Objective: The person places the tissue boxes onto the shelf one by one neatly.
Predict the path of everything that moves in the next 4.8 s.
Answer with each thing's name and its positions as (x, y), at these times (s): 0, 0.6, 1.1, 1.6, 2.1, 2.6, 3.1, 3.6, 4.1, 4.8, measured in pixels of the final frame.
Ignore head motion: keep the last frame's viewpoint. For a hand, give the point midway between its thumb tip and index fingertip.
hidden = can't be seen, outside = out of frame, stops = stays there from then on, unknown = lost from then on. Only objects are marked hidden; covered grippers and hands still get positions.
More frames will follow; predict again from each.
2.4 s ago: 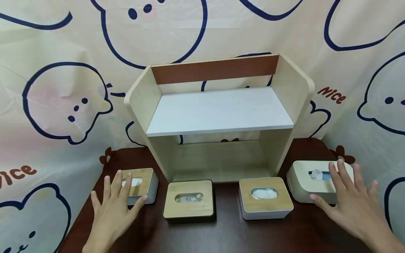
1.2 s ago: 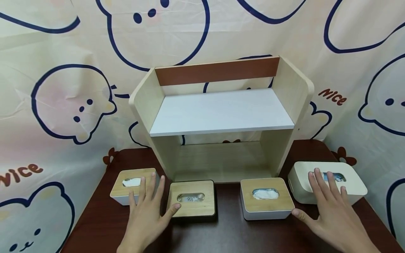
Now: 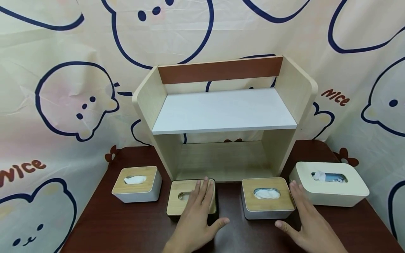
white tissue box with wooden lid: (268, 198) (268, 198) (268, 198) (267, 198) (267, 199) (264, 198) (257, 186) (250, 173) (249, 164) (249, 162)
left hand: (216, 198) (238, 203) (243, 203) (244, 204) (243, 204) (240, 201) (234, 189) (229, 176) (229, 168) (228, 165)
right hand: (278, 200) (280, 200) (280, 201) (283, 202) (282, 204) (280, 203) (271, 189) (264, 175) (262, 166) (261, 164)

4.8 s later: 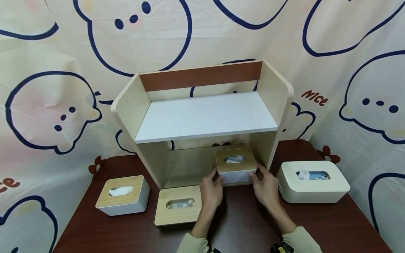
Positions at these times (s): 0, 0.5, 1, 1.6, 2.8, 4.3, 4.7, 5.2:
left hand: (216, 169) (215, 169) (216, 170) (215, 167) (171, 186) (159, 212) (157, 216) (157, 216)
right hand: (248, 166) (249, 166) (249, 167) (249, 165) (206, 191) (196, 209) stops

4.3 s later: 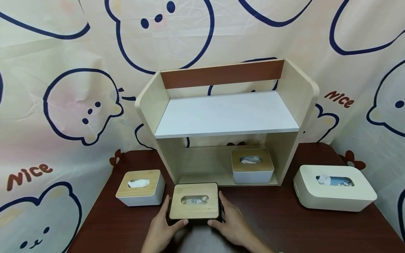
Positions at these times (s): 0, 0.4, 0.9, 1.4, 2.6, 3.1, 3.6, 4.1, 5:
black tissue box with wooden lid: (195, 203) (195, 203) (196, 203) (198, 199) (203, 176) (204, 172) (204, 169) stops
left hand: (174, 206) (173, 210) (172, 210) (174, 206) (181, 182) (181, 177) (182, 173) stops
right hand: (210, 206) (210, 207) (212, 208) (214, 203) (219, 178) (218, 174) (218, 171) (218, 170) (210, 172)

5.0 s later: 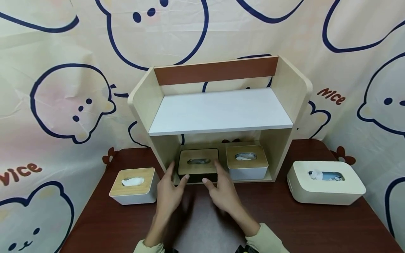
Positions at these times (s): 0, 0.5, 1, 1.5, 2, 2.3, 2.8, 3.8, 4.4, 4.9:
white tissue box with wooden lid: (134, 186) (134, 186) (134, 186) (134, 186) (134, 186) (134, 186) (135, 187) (140, 196) (143, 199) (161, 197)
left hand: (176, 169) (167, 175) (146, 181) (122, 187) (112, 187) (110, 187) (112, 189) (118, 206) (119, 213) (136, 206)
right hand: (205, 169) (196, 178) (183, 184) (171, 188) (156, 194) (152, 193) (148, 192) (153, 196) (160, 195) (178, 194)

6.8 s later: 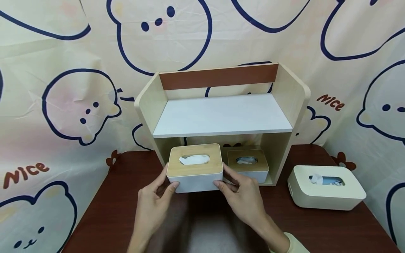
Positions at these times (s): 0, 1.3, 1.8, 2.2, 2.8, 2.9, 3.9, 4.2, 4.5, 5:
white tissue box with wooden lid: (195, 168) (184, 133) (183, 115) (183, 109) stops
left hand: (169, 172) (153, 134) (155, 117) (156, 108) (154, 106) (154, 107) (157, 112) (154, 125) (161, 145) (188, 168)
right hand: (213, 172) (207, 134) (204, 117) (201, 108) (198, 106) (198, 107) (200, 110) (211, 123) (231, 141) (242, 163)

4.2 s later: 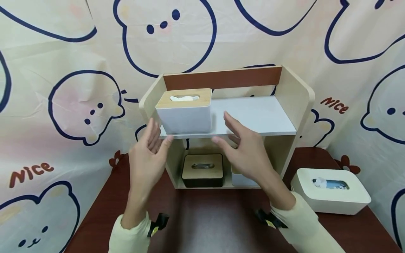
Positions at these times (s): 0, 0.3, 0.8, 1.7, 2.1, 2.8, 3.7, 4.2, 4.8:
left hand: (159, 126) (165, 146) (191, 169) (229, 180) (248, 181) (275, 188) (300, 191) (304, 191) (303, 193)
right hand: (215, 125) (235, 143) (245, 165) (269, 184) (288, 189) (338, 197) (347, 198) (342, 192) (347, 195)

